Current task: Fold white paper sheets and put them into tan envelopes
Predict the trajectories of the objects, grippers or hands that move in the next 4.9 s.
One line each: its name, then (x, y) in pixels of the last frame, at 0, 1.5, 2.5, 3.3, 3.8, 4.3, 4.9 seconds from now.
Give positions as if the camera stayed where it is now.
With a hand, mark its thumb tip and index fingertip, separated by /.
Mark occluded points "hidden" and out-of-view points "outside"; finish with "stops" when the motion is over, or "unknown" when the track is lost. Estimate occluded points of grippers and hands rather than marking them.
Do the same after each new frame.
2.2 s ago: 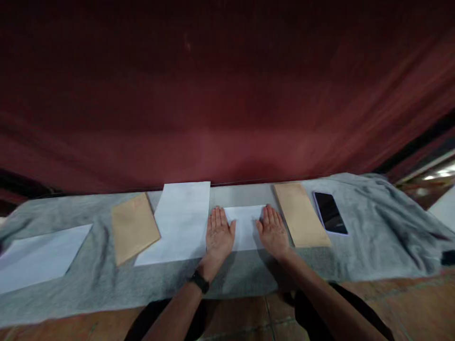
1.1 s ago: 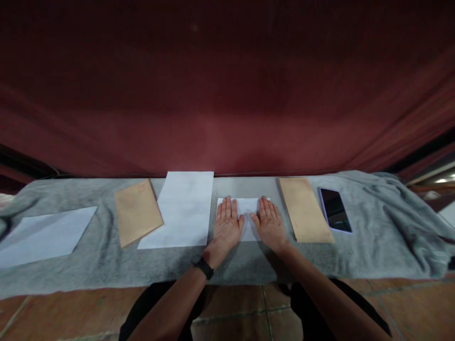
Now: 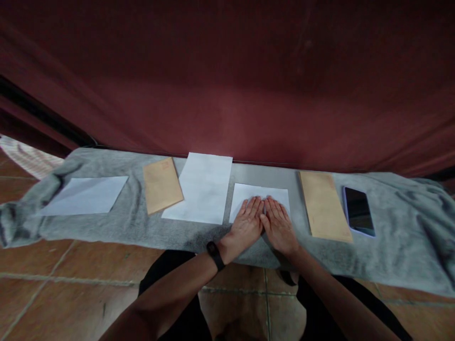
folded white paper sheet: (260, 206) (259, 206) (260, 205) (259, 205) (263, 210) (283, 183) (262, 204)
left hand: (260, 220)/(264, 204) (256, 203)/(258, 189) (248, 201)/(242, 186) (248, 212)/(244, 195) (239, 200)/(231, 183) (243, 186)/(244, 181) (238, 203)/(239, 181)
right hand: (263, 218)/(264, 201) (261, 202)/(261, 191) (277, 204)/(289, 192) (269, 216)/(279, 200) (262, 221)/(269, 203) (286, 200)/(281, 185) (288, 211)/(289, 200)

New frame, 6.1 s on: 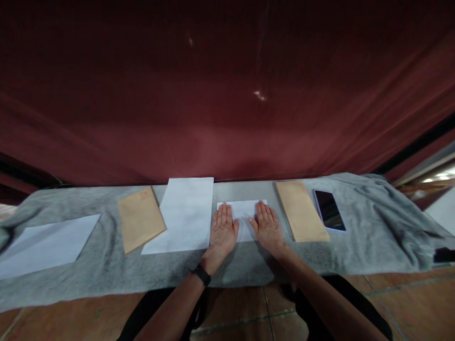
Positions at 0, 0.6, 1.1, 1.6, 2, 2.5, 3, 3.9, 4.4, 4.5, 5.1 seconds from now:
left hand: (235, 222)/(229, 207) (238, 232)/(235, 213) (236, 235)/(231, 216) (237, 229)/(232, 211) (241, 218)/(241, 205) (236, 217)/(229, 203) (234, 218)/(227, 204) (221, 201)/(223, 192) (237, 231)/(246, 227) (230, 237)/(242, 226) (233, 271)/(246, 236)
right hand: (251, 220)/(258, 205) (254, 226)/(258, 208) (255, 233)/(261, 214) (258, 226)/(263, 210) (245, 216)/(245, 205) (253, 215)/(260, 202) (265, 215)/(269, 210) (259, 238)/(251, 238) (263, 250)/(251, 240) (269, 245)/(256, 234) (273, 238)/(256, 233)

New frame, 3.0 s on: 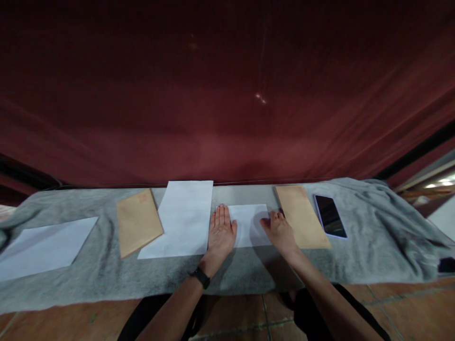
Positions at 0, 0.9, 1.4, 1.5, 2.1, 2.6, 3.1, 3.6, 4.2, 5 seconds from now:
left hand: (233, 223)/(226, 208) (219, 206)/(222, 196) (235, 236)/(245, 232) (228, 242)/(241, 231) (231, 278)/(244, 241) (232, 229)/(234, 226) (230, 225)/(229, 207) (236, 230)/(243, 219) (253, 243)/(255, 223) (239, 234)/(232, 218)
right hand: (264, 219)/(269, 215) (257, 244)/(249, 244) (262, 256)/(249, 246) (268, 252)/(254, 239) (273, 244)/(255, 238) (264, 228)/(263, 228) (264, 224)/(266, 210) (261, 224)/(259, 214) (251, 234)/(251, 217) (257, 234)/(264, 217)

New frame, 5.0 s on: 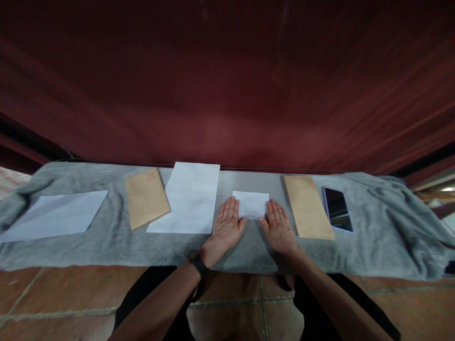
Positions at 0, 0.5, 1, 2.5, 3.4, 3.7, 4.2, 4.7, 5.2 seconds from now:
left hand: (243, 219)/(236, 202) (251, 211)/(253, 197) (243, 208)/(241, 194) (246, 218)/(242, 201) (238, 207)/(241, 207) (235, 194)/(233, 192) (233, 200)/(234, 191) (246, 217)/(250, 202) (247, 217)/(238, 200)
right hand: (261, 220)/(269, 204) (251, 207)/(251, 195) (252, 209)/(258, 196) (257, 218)/(264, 202) (265, 213)/(260, 206) (265, 199)/(267, 208) (264, 204)/(267, 200) (245, 216)/(245, 200) (253, 217)/(259, 202)

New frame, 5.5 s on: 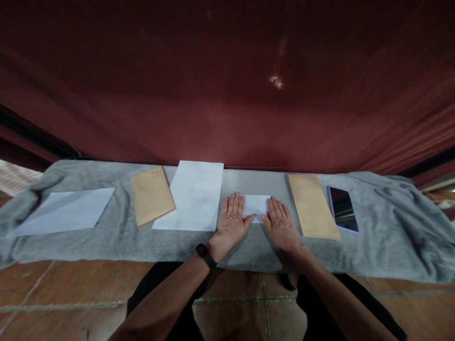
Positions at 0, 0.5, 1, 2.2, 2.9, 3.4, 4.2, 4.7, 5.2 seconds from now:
folded white paper sheet: (255, 208) (250, 209) (247, 208) (264, 207) (261, 207) (256, 211) (278, 203) (273, 218) (279, 219)
tan envelope: (152, 195) (152, 195) (152, 195) (152, 195) (152, 195) (152, 195) (152, 195) (150, 195) (182, 187)
left hand: (252, 216)/(243, 198) (250, 217)/(247, 200) (251, 218)/(253, 203) (250, 213)/(248, 198) (242, 208)/(240, 194) (239, 201)/(242, 203) (164, 194)/(140, 191) (152, 204)/(134, 209) (178, 197)/(174, 198)
right hand: (263, 217)/(269, 201) (256, 216)/(255, 201) (257, 215)/(257, 201) (268, 213)/(271, 199) (262, 216)/(268, 201) (250, 226)/(255, 207) (281, 201)/(274, 201) (275, 209)/(284, 193) (258, 216)/(257, 200)

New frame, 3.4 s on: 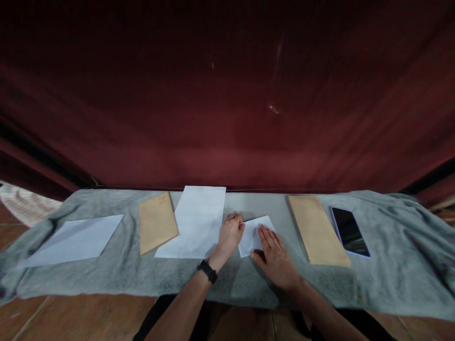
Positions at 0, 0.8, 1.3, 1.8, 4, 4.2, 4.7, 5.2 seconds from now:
folded white paper sheet: (256, 236) (274, 228) (273, 243) (276, 244) (292, 245) stops
tan envelope: (157, 223) (157, 223) (157, 221) (187, 212) (250, 234) (248, 233) (250, 243) (246, 236)
left hand: (242, 225)/(246, 226) (170, 220)/(148, 217) (158, 231)/(140, 236) (183, 223)/(180, 223) (250, 253)/(257, 221) (251, 253)/(256, 220) (257, 267)/(264, 228) (246, 256)/(250, 220)
right hand: (254, 253)/(258, 231) (283, 225)/(277, 224) (279, 233)/(286, 215) (261, 241)/(260, 223) (280, 225)/(278, 218) (279, 224)/(271, 223) unknown

